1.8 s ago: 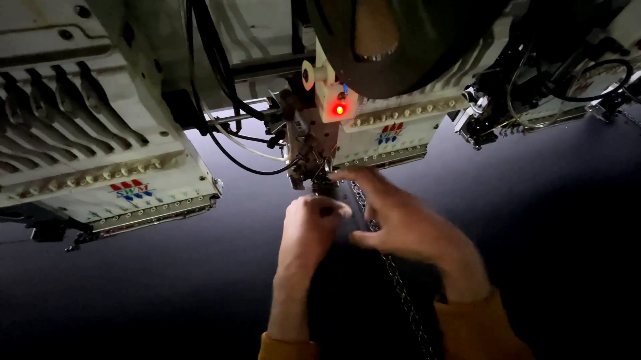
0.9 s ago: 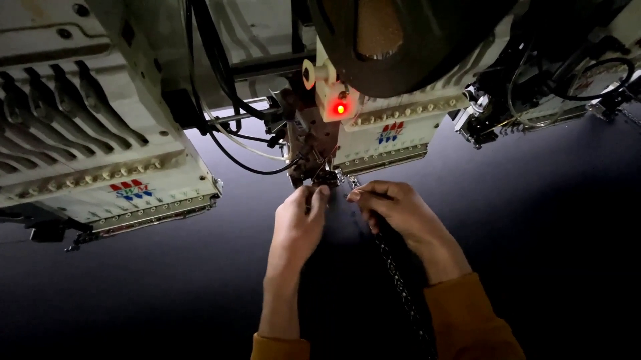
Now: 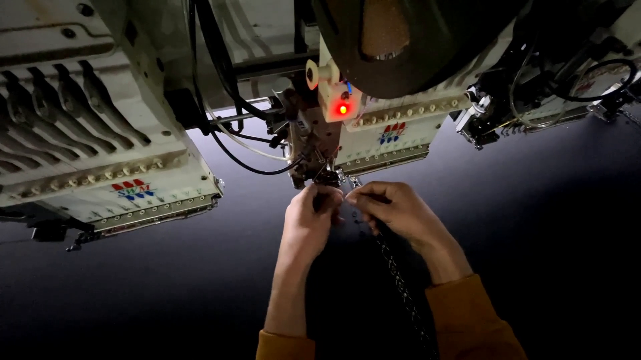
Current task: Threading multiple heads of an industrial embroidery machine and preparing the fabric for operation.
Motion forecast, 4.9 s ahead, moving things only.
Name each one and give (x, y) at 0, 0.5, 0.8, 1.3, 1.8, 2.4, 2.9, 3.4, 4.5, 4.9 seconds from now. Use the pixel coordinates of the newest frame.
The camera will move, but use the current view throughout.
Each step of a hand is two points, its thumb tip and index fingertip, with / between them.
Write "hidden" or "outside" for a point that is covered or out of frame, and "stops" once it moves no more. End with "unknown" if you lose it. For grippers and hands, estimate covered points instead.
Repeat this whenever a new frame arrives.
thin embroidery thread: (344, 196) (343, 196) (345, 184) (343, 182) (344, 181) stops
left hand: (336, 201)/(343, 197) (334, 191)/(335, 198) (310, 183)/(313, 197) (333, 193)/(333, 181) (335, 199)/(337, 176) (341, 197)/(340, 171) (339, 197)/(339, 173) stops
right hand: (353, 197)/(350, 201) (350, 200)/(345, 200) (350, 188)/(350, 186) (351, 183)/(353, 184) (352, 185)/(355, 185) (352, 182)/(354, 181) stops

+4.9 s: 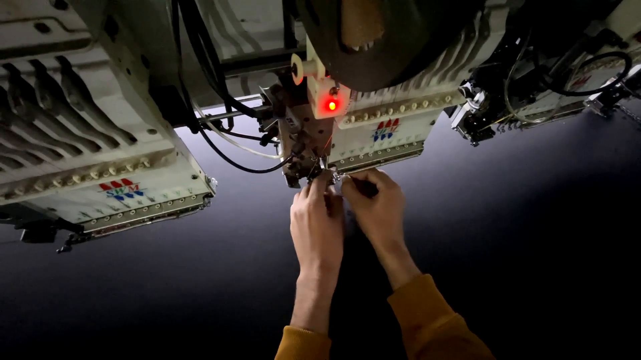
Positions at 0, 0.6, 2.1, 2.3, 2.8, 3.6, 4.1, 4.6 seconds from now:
thin embroidery thread: (339, 175) (333, 184) (343, 196) (342, 196) (339, 193) (338, 180) stops
left hand: (331, 193)/(331, 176) (335, 191)/(337, 193) (335, 195)/(337, 204) (328, 204)/(335, 201) (312, 185)/(316, 193) (322, 187)/(318, 196) (328, 190)/(326, 188) (326, 193)/(327, 188)
right hand: (347, 179)/(349, 180) (357, 234)/(341, 169) (351, 203)/(345, 205) (353, 199)/(348, 200) (346, 201)/(339, 201) (342, 182)/(347, 184) stops

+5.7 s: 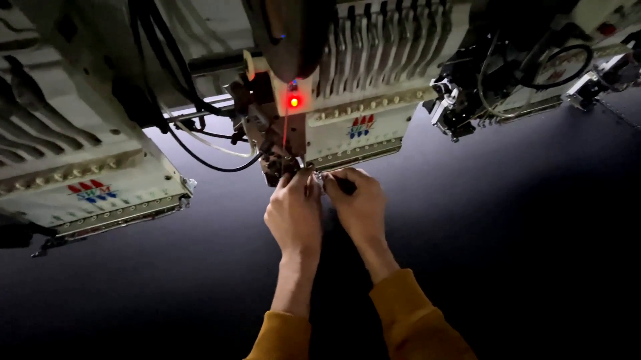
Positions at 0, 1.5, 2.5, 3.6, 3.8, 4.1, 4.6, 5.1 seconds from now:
left hand: (313, 180)/(312, 169) (265, 227)/(269, 222) (243, 215)/(253, 228) (299, 234)/(305, 246) (290, 233)/(295, 246) (314, 262)/(310, 276) (309, 235)/(308, 247) (310, 245)/(308, 256)
right hand: (326, 178)/(329, 174) (332, 191)/(320, 176) (332, 198)/(318, 187) (332, 194)/(320, 182) (333, 194)/(320, 185) (323, 181)/(322, 187) (340, 165)/(322, 160) (332, 185)/(317, 173)

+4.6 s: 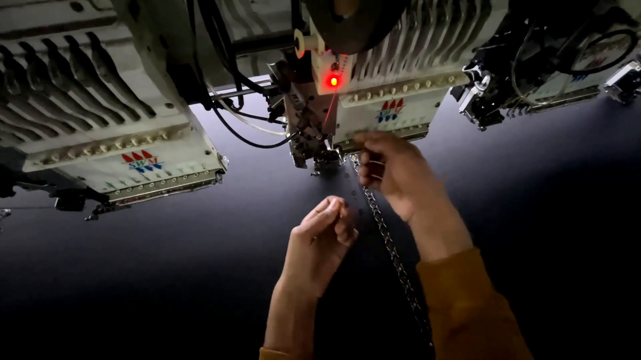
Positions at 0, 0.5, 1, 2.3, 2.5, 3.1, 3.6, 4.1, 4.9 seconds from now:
right hand: (369, 142)/(352, 138) (362, 160)/(348, 149) outside unknown

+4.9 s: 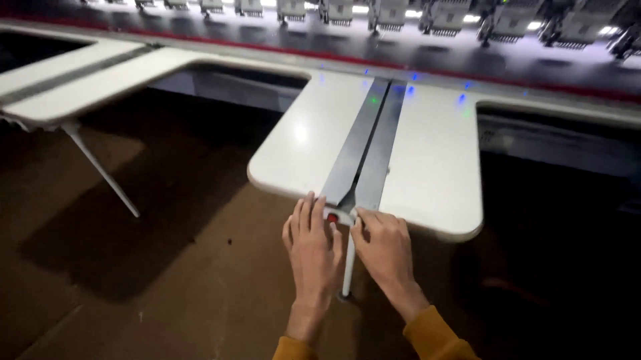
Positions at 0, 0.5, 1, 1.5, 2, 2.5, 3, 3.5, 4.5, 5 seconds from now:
left hand: (332, 226)/(325, 199) (400, 188)/(385, 159) (484, 131)/(467, 110) (479, 118)/(468, 100) (481, 101)/(470, 86) (472, 136)/(457, 125) (442, 117)/(429, 105) (431, 112)/(417, 101) (411, 120)/(401, 105) (332, 114)/(316, 104)
right hand: (358, 224)/(356, 209) (446, 190)/(440, 177) (528, 149)/(533, 131) (498, 120)/(507, 112) (487, 109)/(495, 101) (487, 130)/(482, 126) (450, 109)/(451, 107) (434, 102)/(437, 100) (431, 103)/(429, 104) (351, 108)/(355, 98)

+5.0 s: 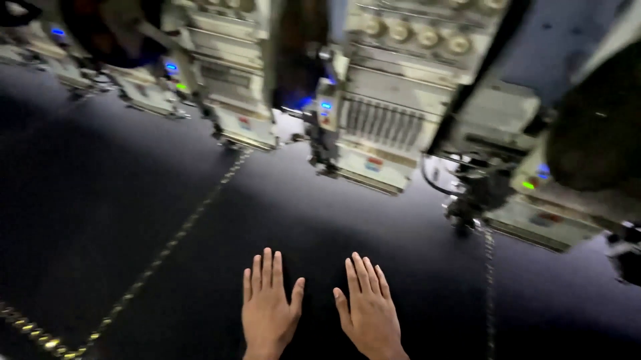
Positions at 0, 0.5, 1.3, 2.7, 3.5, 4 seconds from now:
left hand: (301, 282)/(276, 254) (294, 283)/(270, 257) outside unknown
right hand: (335, 291)/(348, 260) (300, 294)/(309, 265) outside unknown

